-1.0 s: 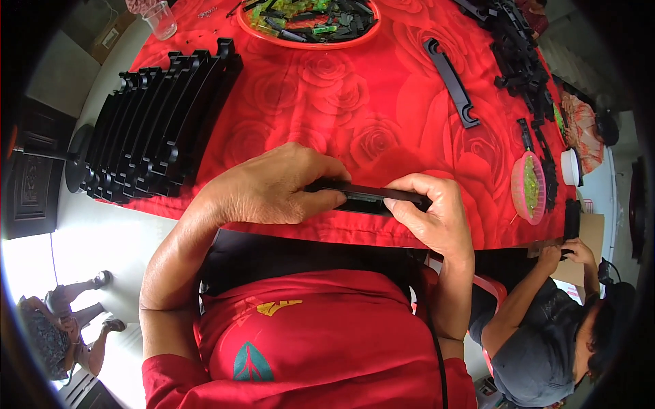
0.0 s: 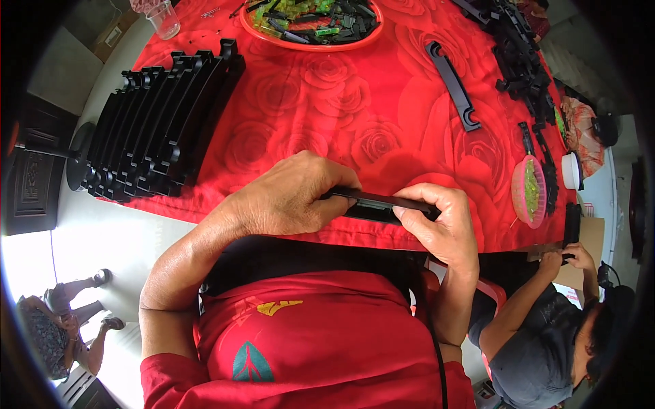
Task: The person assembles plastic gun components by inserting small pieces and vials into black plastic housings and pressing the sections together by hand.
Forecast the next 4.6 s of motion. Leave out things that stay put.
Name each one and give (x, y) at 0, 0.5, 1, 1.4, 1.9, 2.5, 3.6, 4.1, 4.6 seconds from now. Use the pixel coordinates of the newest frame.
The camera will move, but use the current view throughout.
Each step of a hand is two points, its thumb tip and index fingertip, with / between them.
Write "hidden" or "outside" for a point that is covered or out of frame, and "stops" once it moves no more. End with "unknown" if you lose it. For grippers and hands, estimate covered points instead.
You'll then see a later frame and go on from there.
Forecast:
long black plastic housing: (360, 203) (360, 201) (359, 204) (355, 209) (348, 203) (372, 186) (387, 177) (397, 186) (397, 192)
left hand: (339, 205)/(350, 197) (340, 201)/(350, 193) (342, 203)/(351, 196) (339, 213)/(347, 194) (350, 213)/(349, 197) (361, 191)/(362, 184) (340, 223)/(356, 199) (350, 228)/(362, 214) (356, 231)/(374, 214)
right hand: (399, 209)/(395, 202) (399, 205)/(393, 197) (396, 205)/(390, 199) (392, 212)/(386, 201) (384, 213)/(380, 193) (416, 188)/(428, 138) (383, 156)/(380, 131) (395, 168)/(395, 142) (395, 174)/(396, 148)

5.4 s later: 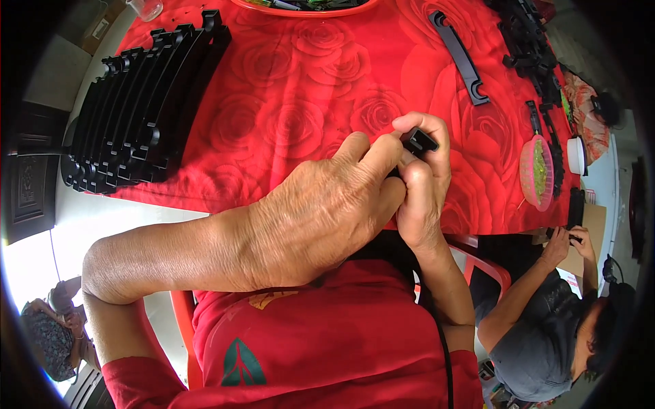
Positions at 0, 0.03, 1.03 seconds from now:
left hand: (341, 224)/(374, 193) (341, 223)/(373, 193) (368, 220)/(373, 157)
right hand: (405, 159)/(391, 128) (405, 159)/(390, 128) (429, 129)/(423, 87)

